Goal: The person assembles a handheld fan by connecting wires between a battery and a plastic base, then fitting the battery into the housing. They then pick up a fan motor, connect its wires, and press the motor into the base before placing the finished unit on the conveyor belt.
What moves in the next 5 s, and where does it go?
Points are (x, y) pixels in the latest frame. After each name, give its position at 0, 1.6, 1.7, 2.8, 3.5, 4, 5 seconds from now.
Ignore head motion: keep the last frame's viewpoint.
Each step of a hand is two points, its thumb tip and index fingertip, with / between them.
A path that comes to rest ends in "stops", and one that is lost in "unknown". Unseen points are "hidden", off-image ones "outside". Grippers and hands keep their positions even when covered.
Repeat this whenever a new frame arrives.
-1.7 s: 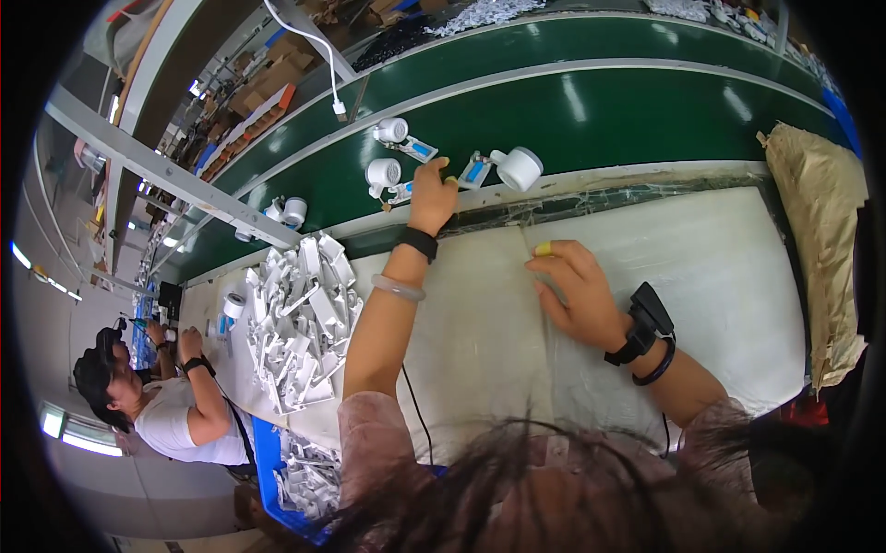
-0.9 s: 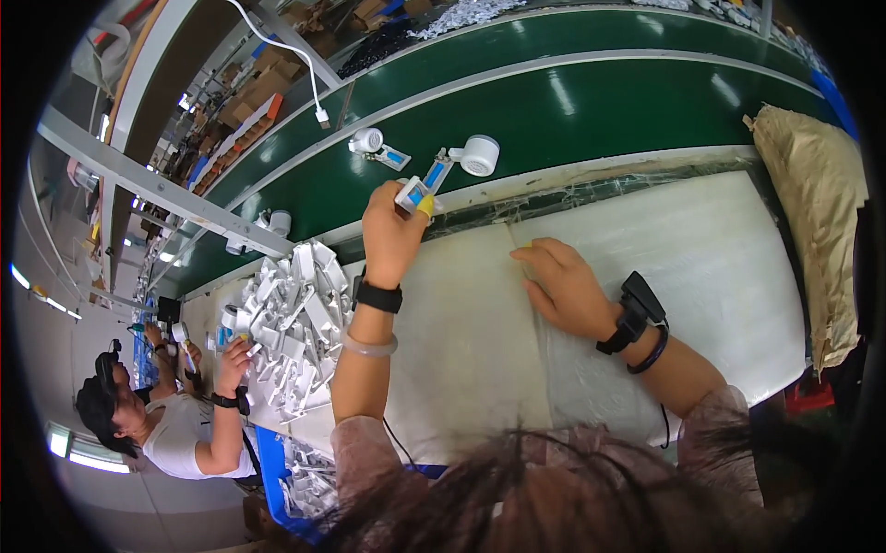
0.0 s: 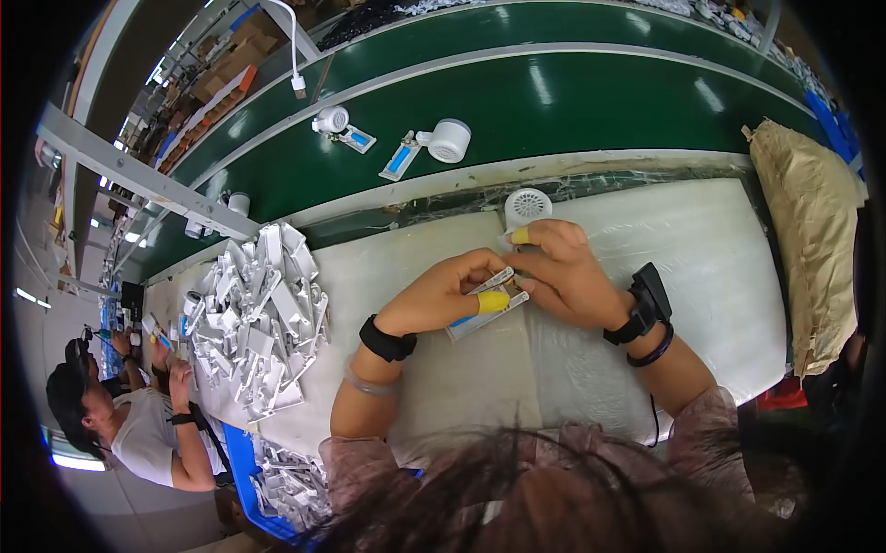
white handheld fan assembly with blue battery: (504, 270) (509, 267) (510, 267) (520, 269) (521, 274) (514, 268) (400, 141)
white handheld fan assembly with blue battery: (341, 127) (341, 127) (341, 127) (341, 127) (341, 127) (341, 127) (280, 155)
left hand: (502, 298)/(510, 273) (498, 271)/(511, 237) (498, 271)/(511, 236) (507, 285)/(524, 249) (518, 289)/(518, 252) (496, 250)/(509, 238) (307, 164)/(299, 165)
right hand: (530, 284)/(515, 259) (535, 270)/(534, 261) (536, 269)/(535, 260) (540, 273)/(538, 266) (537, 277)/(537, 268) (537, 274)/(536, 252) (546, 277)/(537, 256)

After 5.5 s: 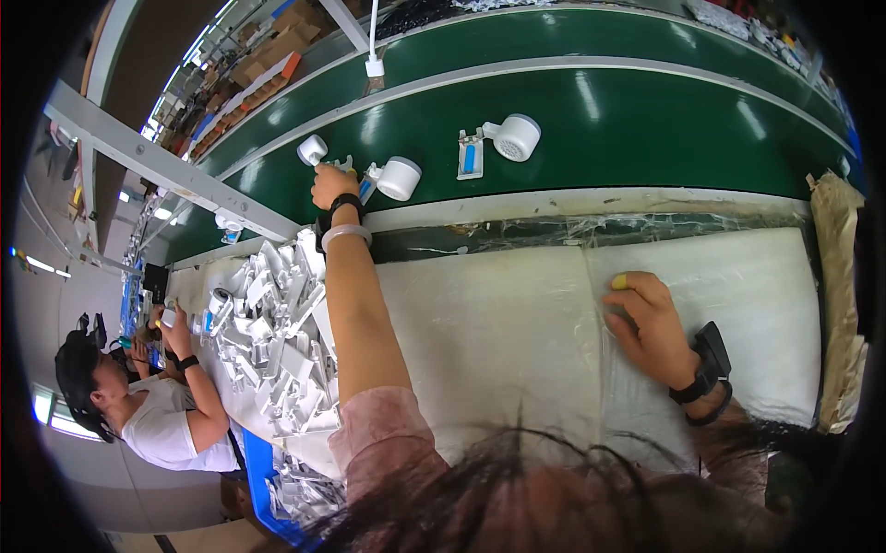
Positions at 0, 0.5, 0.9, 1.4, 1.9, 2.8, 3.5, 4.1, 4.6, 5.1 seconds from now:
white handheld fan assembly with blue battery: (321, 156) (315, 156) (496, 229) (615, 442) (644, 497) (659, 504) (633, 499) (639, 497) (647, 502) (643, 509)
left hand: (348, 173)/(326, 173) (315, 143)/(300, 146) (475, 198)/(474, 175) (589, 366)/(581, 320) (472, 346)/(472, 325) (611, 405)/(629, 344) (592, 410)/(588, 382) (590, 370)/(602, 352) (595, 401)/(612, 363) (596, 410)/(616, 372)
right hand: (616, 320)/(613, 302) (614, 314)/(610, 296) (611, 310)/(617, 268) (616, 325)/(608, 322) (629, 368)/(633, 355) (633, 389)/(638, 380) (624, 406)/(636, 399) (632, 396)/(637, 389) (625, 404)/(632, 401) (623, 408)/(630, 404)

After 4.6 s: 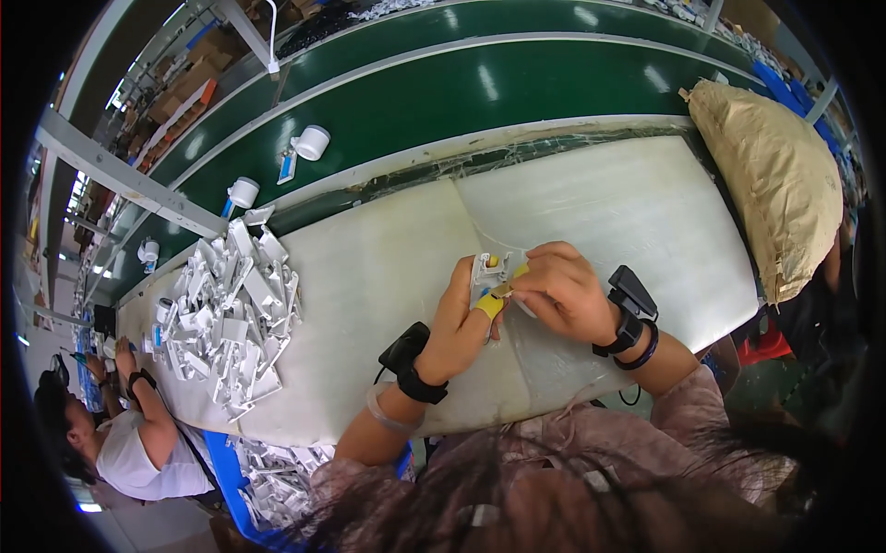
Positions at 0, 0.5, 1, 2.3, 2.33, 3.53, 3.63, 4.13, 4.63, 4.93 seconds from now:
white handheld fan assembly with blue battery: (503, 283) (506, 291) (506, 292) (477, 280) (476, 279) (523, 299) (523, 307) (500, 314) (458, 279) (455, 275)
left hand: (490, 296)/(497, 261) (495, 305)/(502, 267) (499, 305)/(503, 269) (435, 257)/(470, 250) (433, 256)/(470, 250) (498, 284)/(522, 292) (501, 282)/(524, 293) (503, 275)/(518, 274) (444, 250)/(452, 234) (449, 255)/(442, 237)
right hand: (521, 294)/(520, 283) (519, 297)/(520, 286) (518, 299)/(520, 286) (509, 304)/(501, 239) (509, 307)/(497, 244) (532, 267)/(517, 249) (526, 270)/(513, 257) (520, 256)/(493, 254) (505, 294)/(482, 270) (498, 308)/(475, 278)

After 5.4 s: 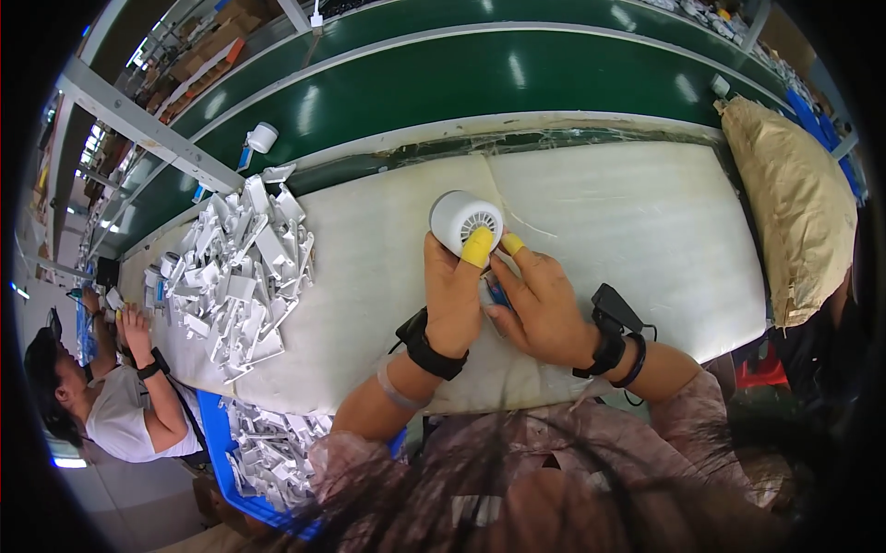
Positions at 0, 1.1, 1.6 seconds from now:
left hand: (481, 235)/(467, 218) (458, 226)/(464, 208) (468, 232)/(462, 211)
right hand: (493, 312)/(495, 256) (516, 286)/(507, 274) (517, 290)/(509, 280)

